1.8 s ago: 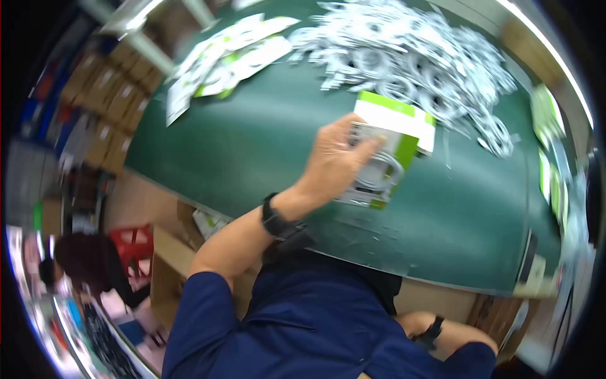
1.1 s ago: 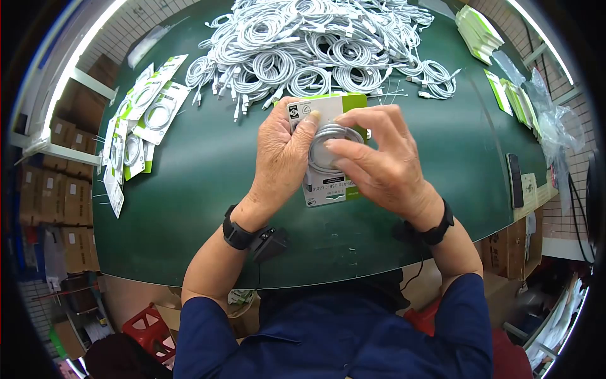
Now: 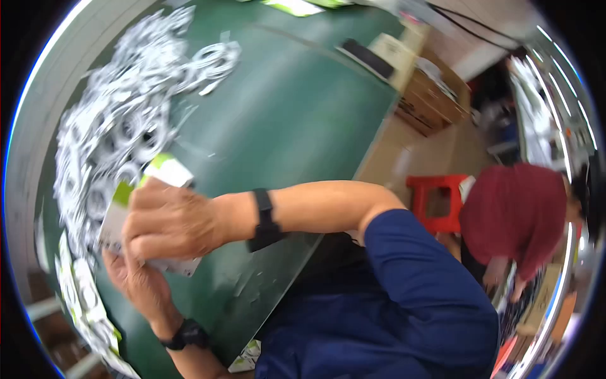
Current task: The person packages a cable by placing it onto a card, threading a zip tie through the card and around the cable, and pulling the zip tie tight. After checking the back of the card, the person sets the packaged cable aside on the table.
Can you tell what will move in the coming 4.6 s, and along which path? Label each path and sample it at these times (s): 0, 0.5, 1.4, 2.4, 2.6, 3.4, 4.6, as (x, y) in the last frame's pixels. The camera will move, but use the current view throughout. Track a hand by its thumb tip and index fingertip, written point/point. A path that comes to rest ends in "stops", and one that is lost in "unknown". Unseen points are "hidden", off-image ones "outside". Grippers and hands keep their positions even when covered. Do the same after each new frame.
green and white card with coiled cable attached: (142, 232) (146, 247) (150, 249) (161, 248) (169, 242) (161, 244) (159, 247)
white zip tie: (163, 250) (167, 263) (169, 266) (143, 217) (137, 204) (160, 241) (160, 240)
left hand: (127, 241)/(117, 222) (135, 246)/(124, 225) (139, 239)/(132, 220) (152, 235)/(144, 217) (156, 232)/(149, 216) (148, 237)/(138, 219) unknown
right hand: (152, 253)/(147, 248) (168, 252)/(152, 254) (169, 266)/(156, 270) (152, 231)/(147, 229) (153, 215)/(137, 218) (175, 235)/(154, 243) (169, 228)/(149, 240)

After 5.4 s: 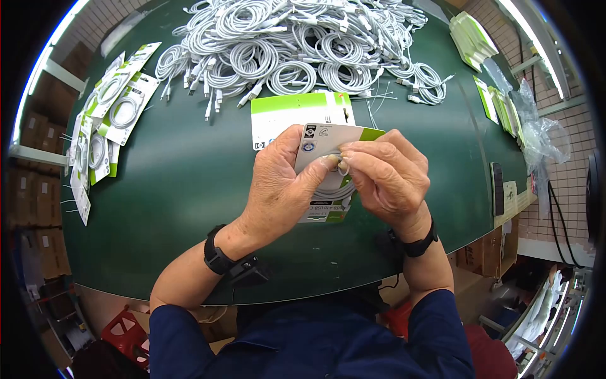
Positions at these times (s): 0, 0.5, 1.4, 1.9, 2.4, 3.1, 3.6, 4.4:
green and white card with coiled cable attached: (333, 174) (331, 175) (350, 196) (337, 197) (318, 172) (335, 161) (339, 157) (341, 158)
white zip tie: (344, 165) (346, 165) (359, 140) (354, 141) hidden hidden hidden hidden
left hand: (332, 161)/(330, 135) (333, 162)/(331, 139) (351, 184)/(353, 156) (351, 182)/(343, 160) (321, 142)/(314, 122) (328, 152)/(308, 96) (344, 186)/(348, 175) (324, 155)/(315, 130)
right hand: (348, 161)/(349, 154) (365, 154)/(373, 138) (361, 140)/(361, 139) (358, 131)/(357, 134) (336, 151)/(340, 128) (351, 140)/(349, 129) (352, 138)/(352, 131) (358, 139)/(356, 126)

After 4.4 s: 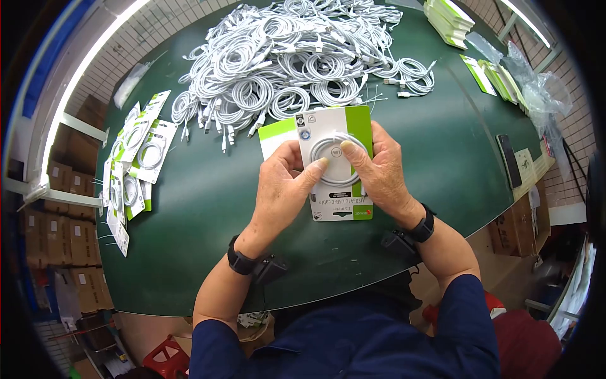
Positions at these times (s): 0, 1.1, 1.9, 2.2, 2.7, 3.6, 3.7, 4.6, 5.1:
green and white card with coiled cable attached: (338, 163) (111, 143) (140, 134) stops
coiled white USB cable: hidden hidden hidden (273, 88) (288, 78) (326, 135) (325, 136) (311, 167) (310, 197)
left hand: (321, 162)/(311, 143) (115, 173)/(122, 164) (282, 102)/(279, 84) (280, 93)/(284, 80) (284, 84)/(283, 84) (308, 141)/(324, 143) (302, 139)/(318, 141) (298, 150)/(304, 138) (300, 190)/(305, 176)
right hand: (343, 142)/(343, 132) (336, 150)/(327, 146) (337, 150)/(329, 151) (335, 153)/(329, 152) (336, 152)/(330, 151) (355, 130)/(331, 142) (356, 129)/(332, 141) (330, 153)/(317, 169) (316, 195)/(324, 203)

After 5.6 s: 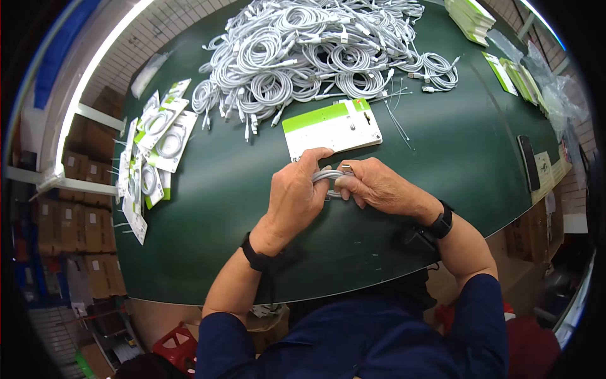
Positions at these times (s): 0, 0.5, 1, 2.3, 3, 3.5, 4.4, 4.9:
coiled white USB cable: (329, 183) (347, 137) (348, 138) (364, 142) (383, 107) (397, 95) (354, 126) (331, 165)
green and white packaging card: (331, 129) (331, 129) (331, 129) (331, 129) (344, 127) (342, 114) (327, 172) (315, 186)
left hand: (324, 174)/(325, 148) (369, 188)/(381, 143) (363, 174)/(373, 162) (354, 179)/(367, 172) (341, 158)/(336, 111) (331, 129)/(331, 111) (351, 207)/(347, 190) (316, 192)/(329, 185)
right hand: (339, 178)/(344, 188) (378, 132)/(363, 154) (371, 139)/(356, 114) (377, 172)/(376, 155) (386, 134)/(386, 124) (399, 121)/(398, 109) (356, 152)/(357, 141) (343, 191)/(338, 183)

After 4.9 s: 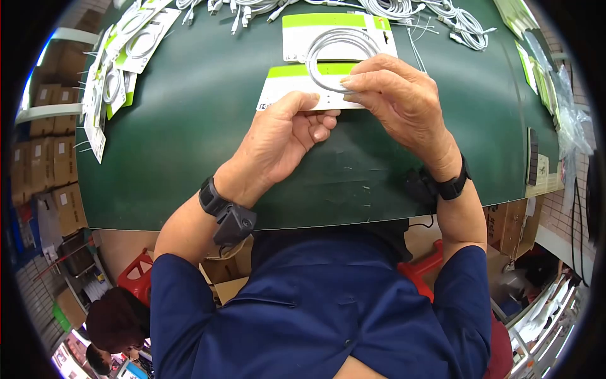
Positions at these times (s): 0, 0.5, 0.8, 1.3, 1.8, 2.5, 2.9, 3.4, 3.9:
coiled white USB cable: (343, 61) (347, 51) (342, 50) (341, 56) (344, 67) (332, 56) (313, 56) (301, 42) (321, 44)
green and white packaging card: (312, 87) (330, 61) (324, 59) (332, 64) (331, 76) (334, 63) (326, 68) (316, 53) (333, 54)
left hand: (313, 94)/(330, 90) (333, 89)/(347, 76) (333, 74)/(346, 69) (335, 52)/(341, 49) (339, 56)/(343, 61) (324, 50)/(328, 45) (307, 54)/(305, 52) (309, 48)/(306, 53) (315, 46)/(315, 47)
right hand: (351, 98)/(348, 85) (353, 92)/(354, 75) (348, 95)/(349, 76) (347, 99)/(345, 77) (347, 103)/(341, 83) (363, 78)/(369, 53) (409, 58)/(418, 57) (413, 56)/(415, 49) (418, 48)/(415, 47)

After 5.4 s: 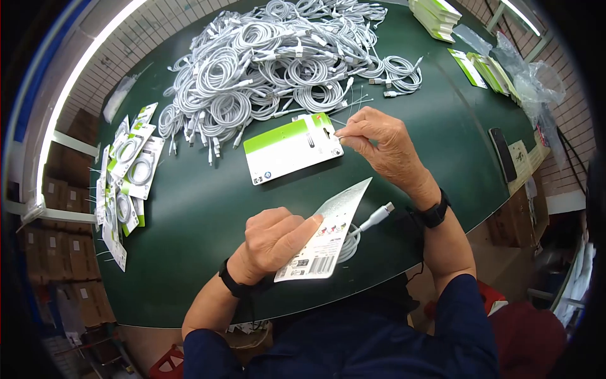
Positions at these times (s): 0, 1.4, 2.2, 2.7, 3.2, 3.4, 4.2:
coiled white USB cable: (347, 243) (399, 280) (319, 197) (303, 131) (305, 132) (304, 135) (312, 136)
green and white packaging card: (324, 232) (346, 274) (297, 180) (305, 127) (300, 130) (300, 133) (303, 135)
white zip tie: (338, 122) (358, 235) (301, 226) (305, 207) (309, 188) (312, 191) (316, 191)
left hand: (314, 235)/(320, 215) (323, 273)/(340, 255) (310, 199)/(303, 181) (299, 134)/(294, 125) (299, 141)/(290, 132) (297, 138)/(293, 133) (301, 144)/(293, 128)
right hand: (348, 138)/(342, 133) (336, 243)/(336, 236) (383, 145)/(395, 128) (325, 175)/(311, 169) (318, 193)/(310, 188) (320, 180)/(312, 176) (319, 176)/(313, 171)

